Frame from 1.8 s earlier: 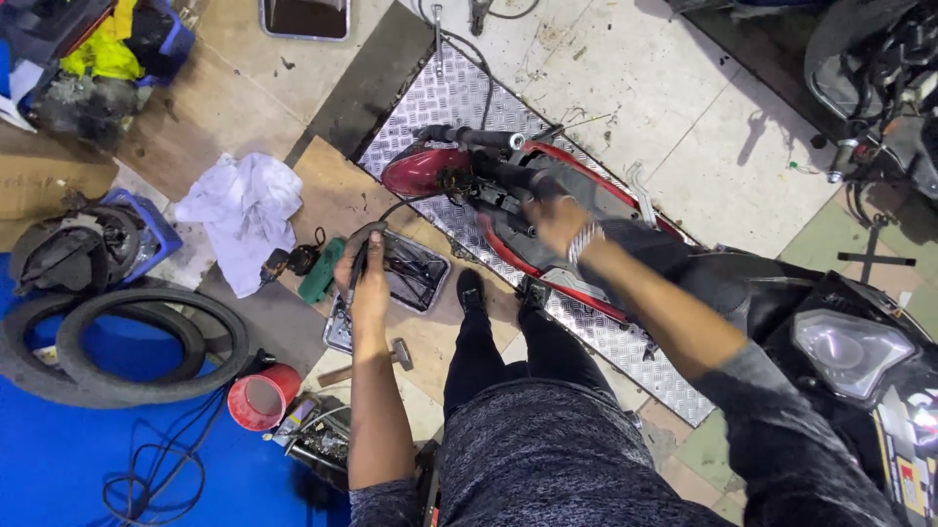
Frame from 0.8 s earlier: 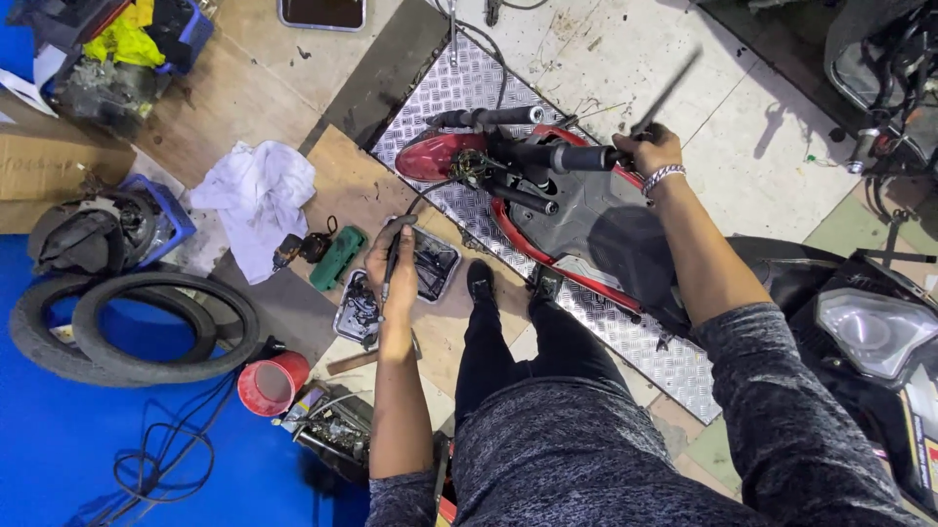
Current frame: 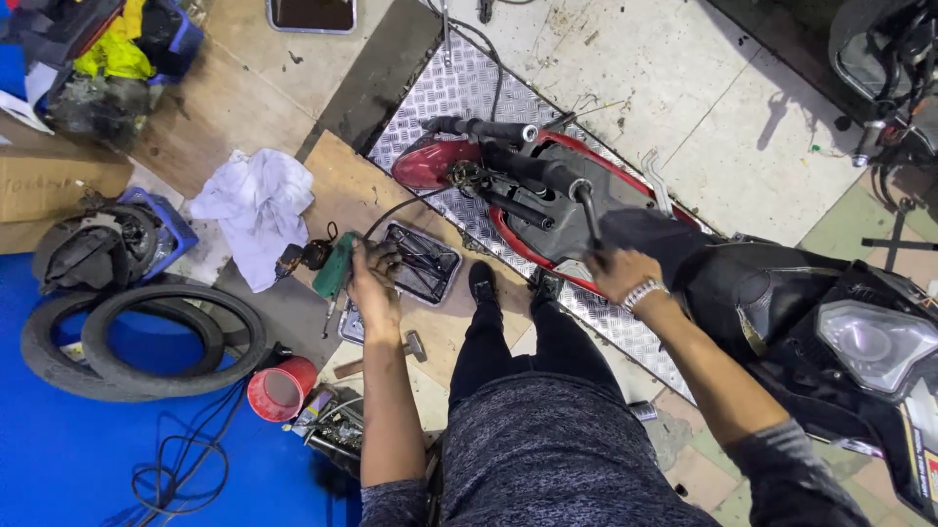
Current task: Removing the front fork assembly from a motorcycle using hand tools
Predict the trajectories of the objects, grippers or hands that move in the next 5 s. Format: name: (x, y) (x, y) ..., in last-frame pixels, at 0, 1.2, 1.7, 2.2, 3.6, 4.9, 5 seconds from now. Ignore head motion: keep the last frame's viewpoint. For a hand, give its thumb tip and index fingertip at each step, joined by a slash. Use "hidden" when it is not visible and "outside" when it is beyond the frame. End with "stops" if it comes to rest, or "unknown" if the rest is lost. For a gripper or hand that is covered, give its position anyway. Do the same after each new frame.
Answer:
long black tubular socket: (564, 180) (584, 166) (579, 180) (581, 179) (625, 207) (579, 179) (577, 179)
L-shaped metal wrench bar: (592, 227) hidden (640, 253) (543, 255) (484, 211) (489, 218) (489, 218)
black control cable: (358, 246) (371, 217) (401, 265) stops
left hand: (352, 240)/(374, 245) (374, 214)/(387, 222) (539, 205)/(521, 190) (543, 229)/(552, 231) (503, 213)/(504, 236) (506, 221)/(510, 242) (503, 223)/(507, 245)
right hand: (586, 265)/(595, 263) (598, 195)/(609, 176) (616, 180)/(632, 193) (604, 176)/(600, 189) (613, 220)/(631, 214) (598, 189)/(588, 167) (588, 195)/(584, 175)

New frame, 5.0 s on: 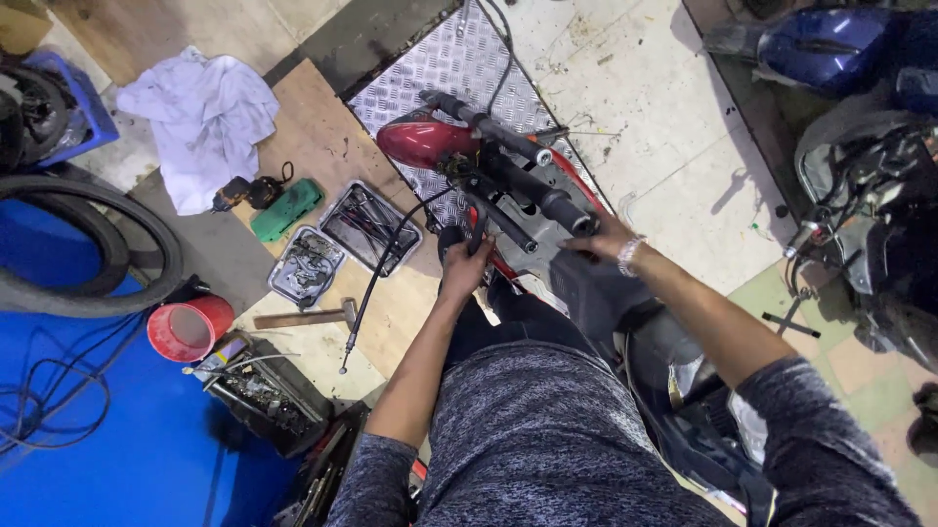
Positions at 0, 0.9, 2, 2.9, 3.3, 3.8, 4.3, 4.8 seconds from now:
long black tubular socket: (569, 214) (572, 211) (568, 210) (568, 204) (578, 209) (578, 208) (578, 204) (582, 200)
L-shaped metal wrench bar: (478, 231) (453, 254) (460, 241) (473, 245) (471, 252) (467, 262) stops
left hand: (491, 241)/(488, 263) (468, 263)/(467, 284) (478, 253)/(472, 274) (489, 255)/(481, 276) (488, 264)/(483, 283) (479, 273)/(478, 286) stops
right hand: (576, 235)/(578, 212) (571, 219)/(569, 225) (569, 213)/(566, 220) (583, 235)/(573, 193) (582, 224)/(581, 214) (580, 198)/(580, 211) (581, 191)/(578, 213) (577, 216)/(585, 195)

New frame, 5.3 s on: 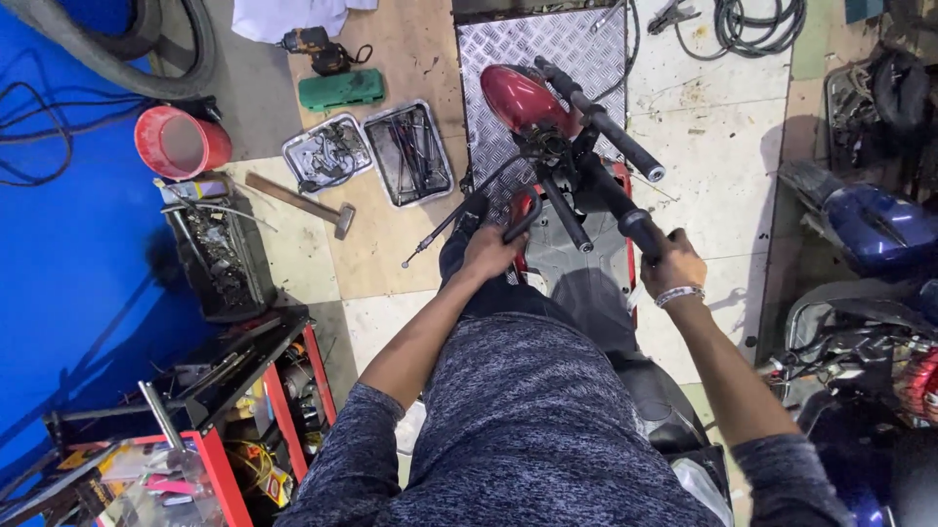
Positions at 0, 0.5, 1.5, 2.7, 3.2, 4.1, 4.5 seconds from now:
L-shaped metal wrench bar: (520, 224) (527, 219) (527, 212) (515, 200) stops
left hand: (529, 241)/(516, 257) (533, 236)/(520, 250) (531, 227)/(516, 241) (519, 209)/(501, 223) (518, 213)/(502, 229) stops
right hand: (643, 257)/(651, 231) (648, 264)/(651, 234) (650, 239)/(641, 242) (647, 238)/(643, 242) (657, 238)/(639, 247) (640, 252)/(652, 234) (639, 267)/(651, 229)

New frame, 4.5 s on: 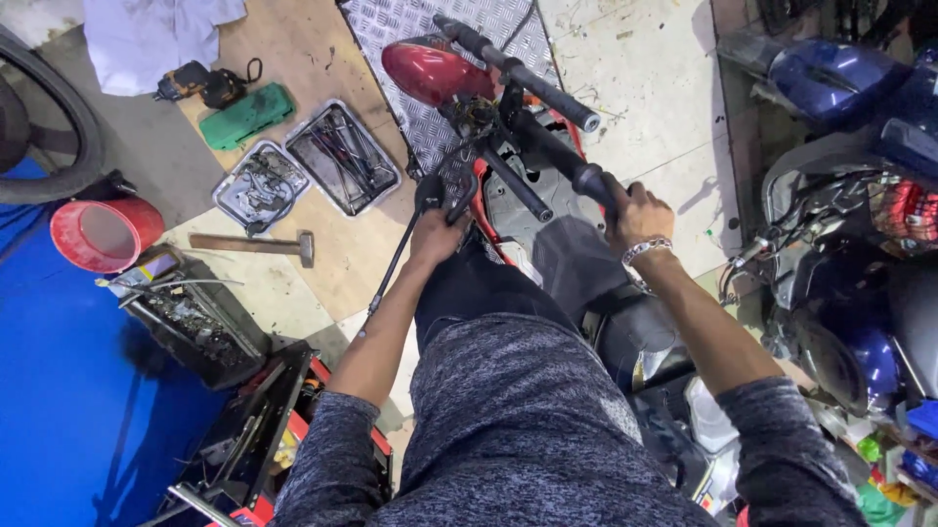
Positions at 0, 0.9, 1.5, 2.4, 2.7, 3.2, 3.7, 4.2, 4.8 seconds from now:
long black tubular socket: (602, 189) (599, 193) (592, 192) (600, 209) (577, 174) (603, 207) (603, 184) stops
L-shaped metal wrench bar: (460, 203) (466, 203) (500, 244) hidden hidden hidden hidden hidden hidden
left hand: (466, 217)/(455, 236) (470, 218)/(457, 233) (506, 250)/(498, 250) (609, 220)/(627, 212) (582, 206)/(584, 193) (608, 177)/(603, 186) (581, 184)/(597, 162) (561, 186)/(603, 173) (554, 184)/(604, 166)
right hand: (604, 222)/(605, 181) (616, 183)/(598, 199) (599, 202)/(615, 186) (599, 213)/(593, 213) (563, 235)/(553, 229) (623, 208)/(614, 216) (596, 199)/(597, 216) (604, 188)/(613, 195) (598, 193)/(604, 198)

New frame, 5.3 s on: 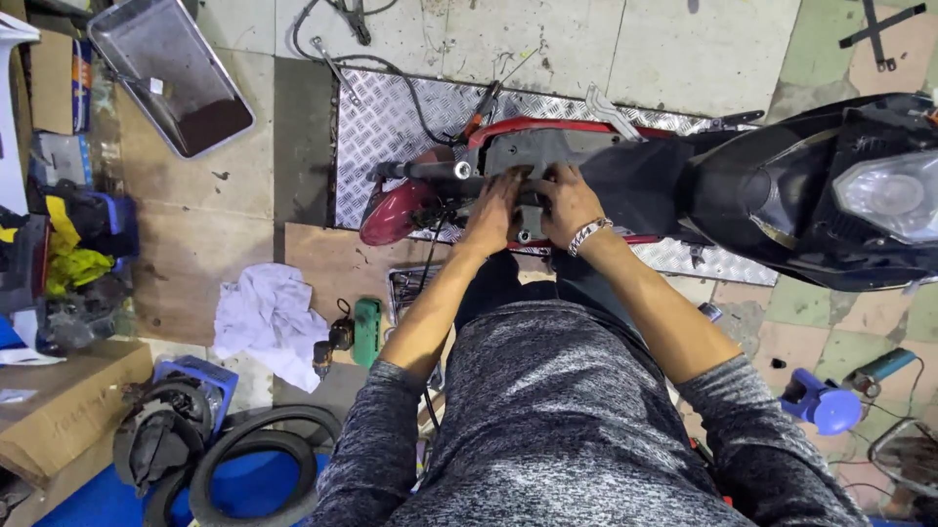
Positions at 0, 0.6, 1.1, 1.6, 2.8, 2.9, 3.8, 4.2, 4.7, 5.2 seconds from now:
long black tubular socket: (533, 187) (539, 192) (533, 193) (534, 194) (527, 195) (527, 195) (585, 202) (547, 195) (530, 191) (542, 192)
left hand: (523, 217)/(525, 172) (530, 206)/(515, 173) (529, 210)/(519, 172) (516, 213)/(516, 175) (523, 217)/(510, 167) (512, 218)/(506, 174) (513, 215)/(514, 182) (506, 225)/(487, 189) (523, 220)/(518, 174) (535, 215)/(536, 178)
right hand: (534, 213)/(527, 187) (525, 192)/(546, 174) (535, 211)/(533, 181) (519, 210)/(541, 174) (536, 210)/(534, 185) (538, 211)/(533, 185) (595, 222)/(597, 195) (553, 215)/(560, 190) (534, 206)/(535, 180) (554, 209)/(536, 186)

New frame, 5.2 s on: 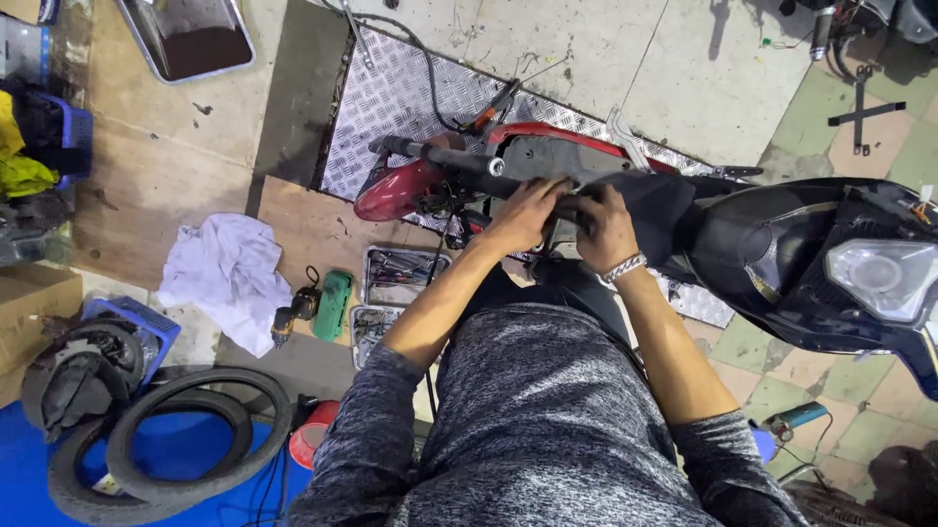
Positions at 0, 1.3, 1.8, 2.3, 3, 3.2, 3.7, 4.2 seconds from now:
left hand: (557, 225)/(568, 189) (558, 208)/(564, 170) (555, 216)/(564, 180) (558, 210)/(560, 174) (563, 222)/(560, 180) (567, 212)/(561, 176) (541, 222)/(538, 177) (533, 219)/(529, 180)
right hand: (580, 224)/(569, 198) (563, 210)/(586, 192) (574, 222)/(576, 189) (563, 214)/(585, 190) (567, 220)/(578, 191) (562, 216)/(585, 190) (573, 217)/(572, 197) (568, 218)/(575, 178)

